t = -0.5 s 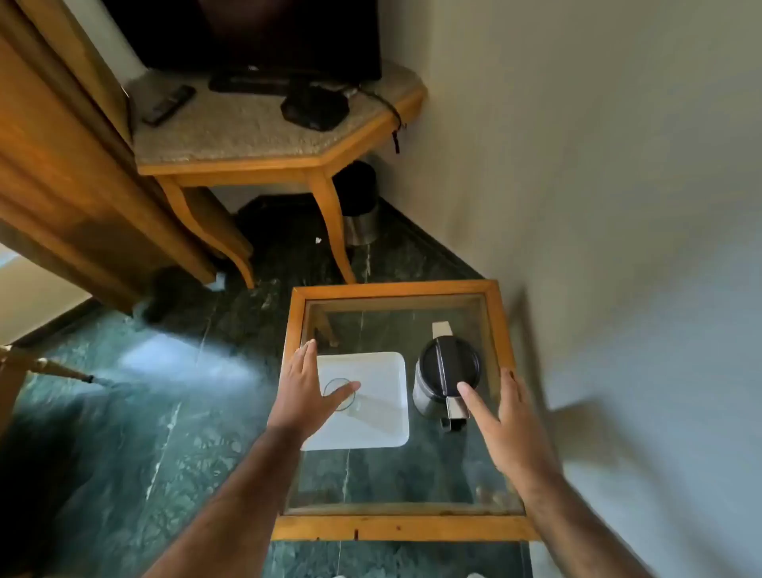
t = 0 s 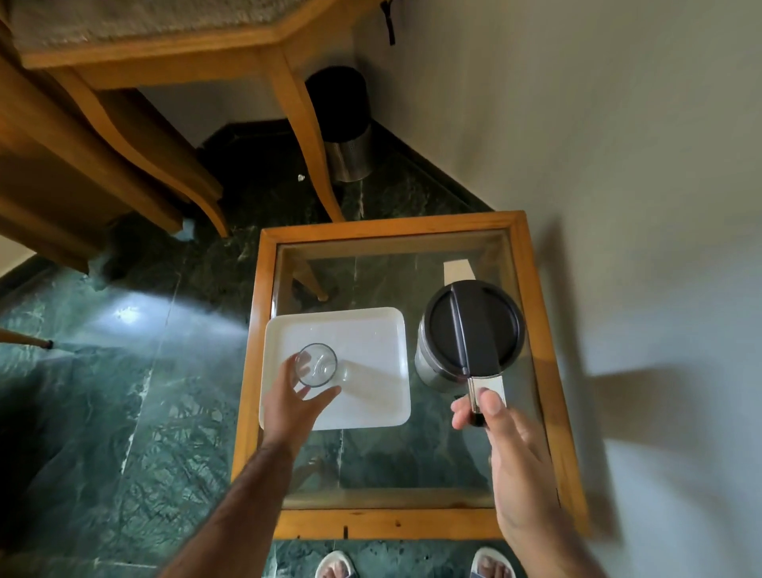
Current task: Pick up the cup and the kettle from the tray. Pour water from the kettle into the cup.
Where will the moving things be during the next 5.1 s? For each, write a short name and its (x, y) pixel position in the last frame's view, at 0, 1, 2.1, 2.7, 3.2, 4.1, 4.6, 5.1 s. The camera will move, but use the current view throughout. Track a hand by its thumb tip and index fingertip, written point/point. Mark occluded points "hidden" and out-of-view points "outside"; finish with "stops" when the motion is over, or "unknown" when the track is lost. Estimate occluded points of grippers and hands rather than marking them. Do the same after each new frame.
clear drinking glass: (317, 366) (297, 329) hidden hidden hidden hidden hidden hidden
steel kettle with black lid: (464, 341) (493, 313) hidden hidden hidden hidden hidden hidden
left hand: (341, 392)/(312, 359) (337, 359)/(307, 308) unknown
right hand: (494, 393)/(455, 424) (585, 322)/(562, 364) unknown

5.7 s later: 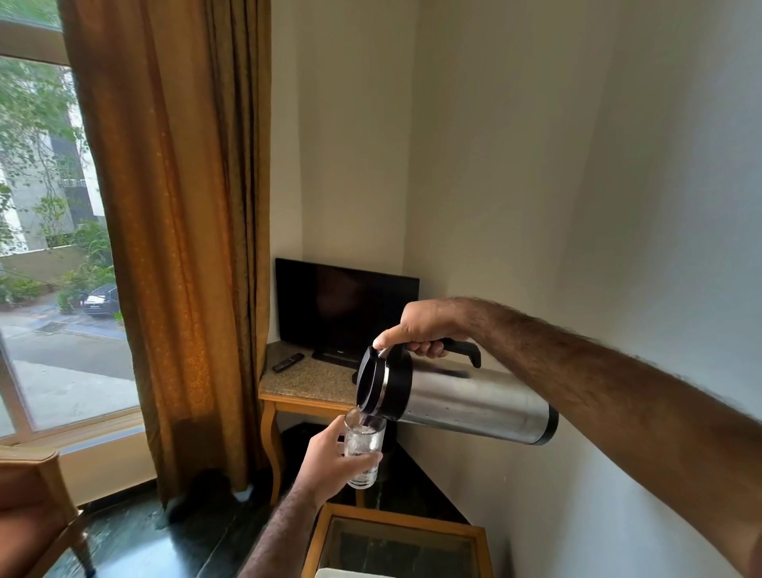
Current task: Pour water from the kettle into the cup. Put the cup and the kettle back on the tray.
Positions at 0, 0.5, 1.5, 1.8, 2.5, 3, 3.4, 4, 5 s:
clear drinking glass: (364, 449) (363, 453) (359, 459) (359, 459) (353, 446) (359, 436) (370, 462) (369, 553) outside
steel kettle with black lid: (458, 398) (456, 399) (451, 407) (451, 408) (436, 439) (425, 427) (443, 450) (447, 516) (442, 565)
left hand: (379, 463)/(368, 427) (379, 465)/(367, 431) (376, 473)/(364, 434) (376, 474)/(363, 435) (371, 461)/(358, 429) (377, 450)/(362, 423) (387, 482)/(372, 455) (381, 574)/(372, 541) outside
right hand: (375, 343)/(415, 347) (373, 344)/(411, 345) (368, 349)/(406, 357) (368, 351)/(405, 362) (417, 334)/(449, 374) (454, 390)/(448, 416) (462, 445)/(451, 460) (467, 533)/(454, 532) outside

